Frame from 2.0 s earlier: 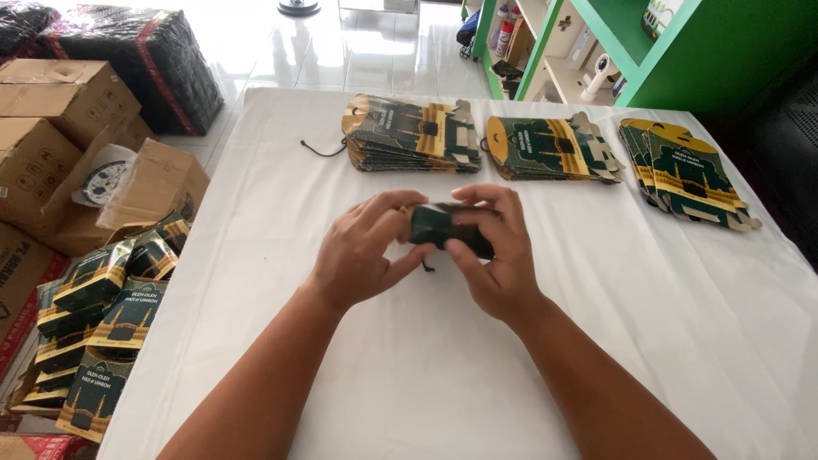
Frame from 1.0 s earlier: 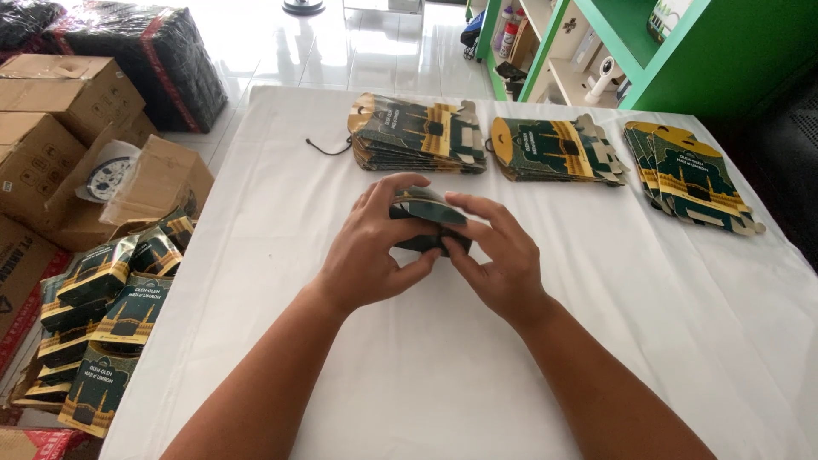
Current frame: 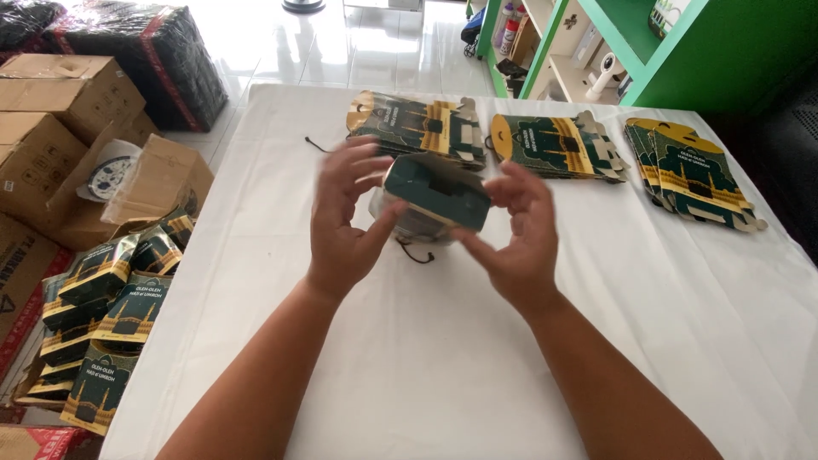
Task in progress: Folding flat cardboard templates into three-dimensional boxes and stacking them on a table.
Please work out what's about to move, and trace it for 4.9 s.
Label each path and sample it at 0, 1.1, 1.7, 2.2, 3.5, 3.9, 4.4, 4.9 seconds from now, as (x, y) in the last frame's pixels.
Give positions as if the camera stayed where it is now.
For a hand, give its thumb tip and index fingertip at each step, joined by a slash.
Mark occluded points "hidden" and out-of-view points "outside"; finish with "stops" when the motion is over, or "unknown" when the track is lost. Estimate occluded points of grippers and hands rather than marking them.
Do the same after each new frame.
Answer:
green and gold cardboard gift box: (431, 201) (447, 230) (447, 231) (445, 227) (446, 227) (441, 181) (441, 163) (415, 204)
left hand: (402, 198)/(368, 150) (458, 283)/(438, 235) (460, 283)/(441, 234) (465, 276)/(448, 232) (451, 271)/(425, 206) (414, 207)/(374, 163) (416, 199)/(360, 153) (441, 243)/(392, 151)
right hand: (453, 232)/(505, 169) (459, 227)/(482, 190) (452, 231)/(493, 177) (468, 221)/(484, 188) (462, 256)/(482, 212) (473, 204)/(531, 166) (490, 191)/(525, 160) (480, 199)/(480, 193)

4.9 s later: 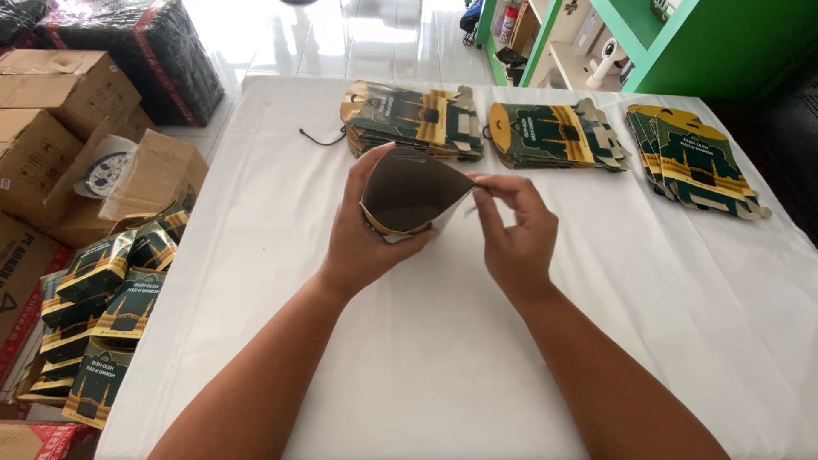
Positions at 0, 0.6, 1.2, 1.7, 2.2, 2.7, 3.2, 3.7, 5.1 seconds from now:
green and gold cardboard gift box: (412, 195) (439, 248) (423, 204) (430, 215) (428, 216) (432, 214) (432, 221) (435, 227) (20, 230)
left hand: (438, 236)/(386, 141) (448, 270)/(447, 195) (455, 248)/(393, 141) (412, 210)/(409, 180) (416, 223)/(409, 196) (413, 224)/(398, 165) (414, 221)/(395, 227) (407, 208)/(426, 204) outside
right hand: (478, 190)/(477, 184) (478, 224)/(467, 216) (459, 224)/(464, 188) (459, 216)/(459, 189) (450, 227)/(458, 195) (450, 228)/(474, 168) (447, 231)/(466, 222) (476, 211)/(454, 206) (423, 260)/(421, 243)

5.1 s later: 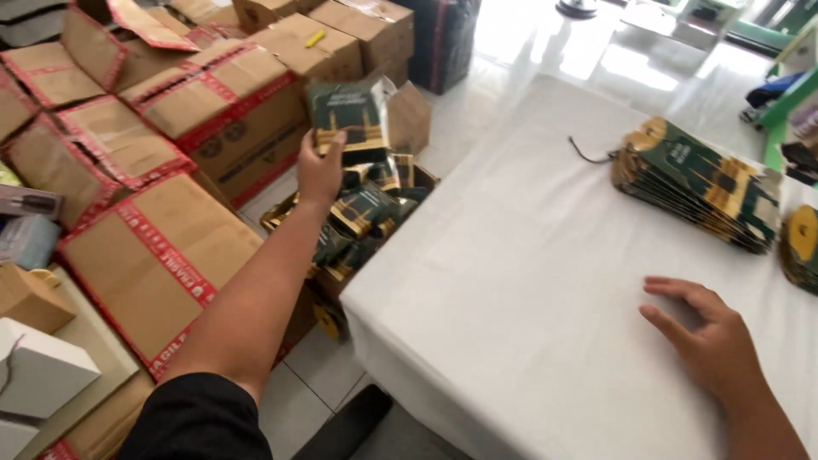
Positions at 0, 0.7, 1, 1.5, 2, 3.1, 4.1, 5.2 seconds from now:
green and gold cardboard gift box: (348, 121) (335, 206) stops
green and gold cardboard gift box: (804, 245) (804, 245) (804, 245) outside outside (782, 274) (798, 284) (807, 269)
left hand: (340, 134)/(315, 131) (538, 170)/(535, 144) (656, 266)/(663, 259) (651, 285)/(659, 272) (660, 272)/(670, 252) (740, 328)/(747, 208) (720, 280)/(724, 260) (719, 294)/(761, 245)
right hand: (643, 310)/(646, 293) (635, 305)/(639, 288) (654, 296)/(650, 286) outside outside (719, 290)/(785, 250) (758, 304)/(768, 276) (721, 332)/(776, 300)

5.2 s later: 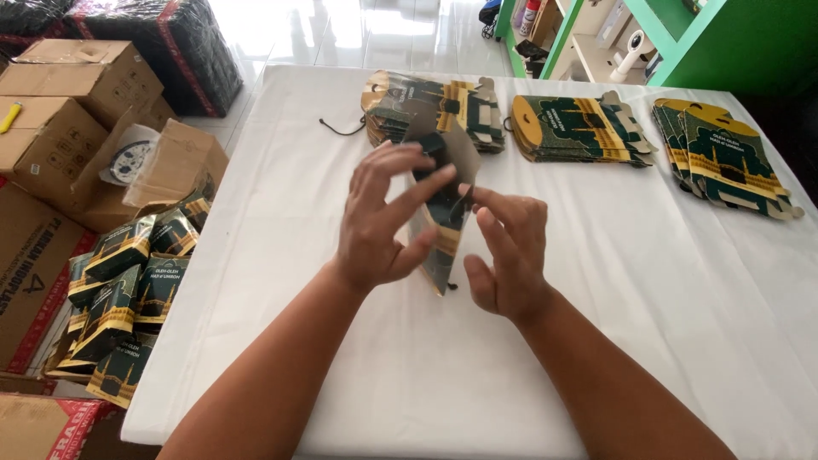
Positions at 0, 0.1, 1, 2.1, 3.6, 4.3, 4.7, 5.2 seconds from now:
green and gold cardboard gift box: (442, 198) (449, 205) (458, 202) (479, 190) (447, 189) (460, 169) (473, 197) (470, 197)
left hand: (437, 232)/(450, 171) (447, 246)/(457, 182) (453, 242)/(452, 222) (466, 237)/(465, 179) (457, 239)/(450, 214) (436, 199)/(421, 170) (447, 214)/(454, 191) (455, 225)/(427, 203)
right hand: (465, 258)/(470, 218) (469, 251)/(470, 215) (460, 239)/(455, 225) (505, 195)/(489, 186) (455, 229)/(468, 214) (514, 215)/(530, 164) (468, 207)/(477, 200) (464, 202)/(477, 205)

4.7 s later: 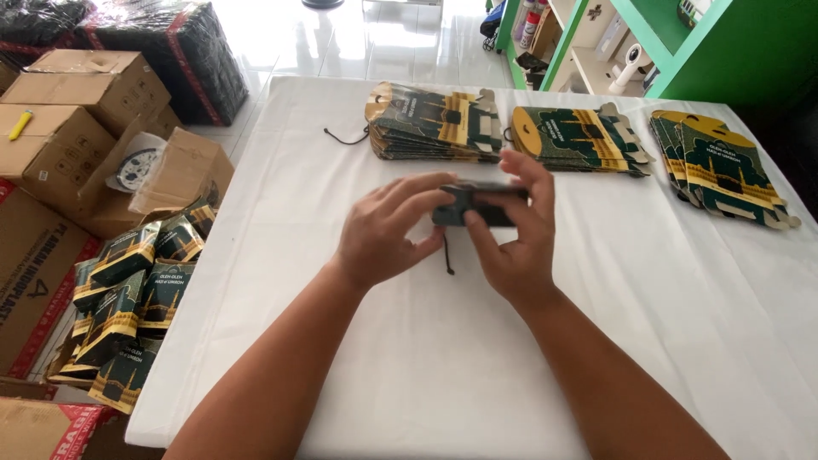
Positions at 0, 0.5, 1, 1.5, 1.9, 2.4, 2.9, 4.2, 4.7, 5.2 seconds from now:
green and gold cardboard gift box: (473, 204) (470, 204) (470, 205) (461, 207) (444, 211) (445, 209) (445, 215) (449, 200) (453, 178) (467, 209)
left hand: (448, 221)/(455, 198) (455, 231)/(428, 210) (450, 220)/(424, 222) (438, 213)/(425, 204) (445, 224)/(454, 203) (457, 234)/(458, 205) (468, 241)/(459, 212) (433, 187)/(424, 161) (424, 181)/(397, 147) (475, 283)/(467, 191)
right hand: (468, 214)/(476, 207) (464, 209)/(477, 212) (469, 209)/(480, 219) (471, 221)/(463, 196) (463, 219)/(458, 192) (461, 214)/(468, 207) (460, 225)/(456, 198) (496, 204)/(503, 173) (456, 220)/(475, 204) (502, 248)/(476, 193)

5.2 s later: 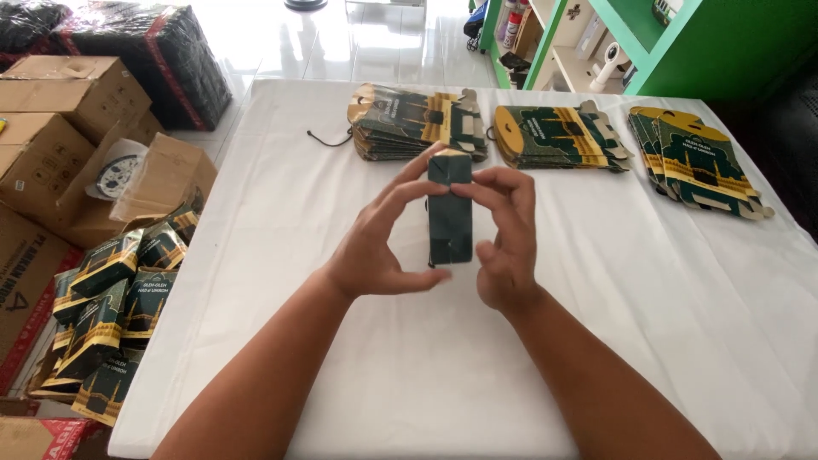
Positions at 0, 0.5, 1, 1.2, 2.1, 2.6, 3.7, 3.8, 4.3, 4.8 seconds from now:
green and gold cardboard gift box: (449, 208) (453, 212) (451, 210) (453, 211) (443, 208) (448, 202) (426, 188) (422, 190) (438, 217) (432, 205)
left hand: (458, 281)/(448, 190) (451, 266)/(442, 208) (450, 263)/(438, 206) (454, 265)/(442, 207) (440, 254)/(422, 186) (455, 244)/(426, 183) (458, 239)/(391, 133) (443, 224)/(391, 141) (441, 247)/(435, 177) (432, 217)/(412, 190)
right hand: (483, 246)/(458, 192) (464, 205)/(470, 185) (459, 203)/(484, 161) (452, 211)/(479, 162) (463, 239)/(475, 178) (468, 230)/(487, 182) (471, 198)/(484, 167) (490, 183)/(489, 180) (454, 234)/(447, 229) (460, 206)/(474, 187)

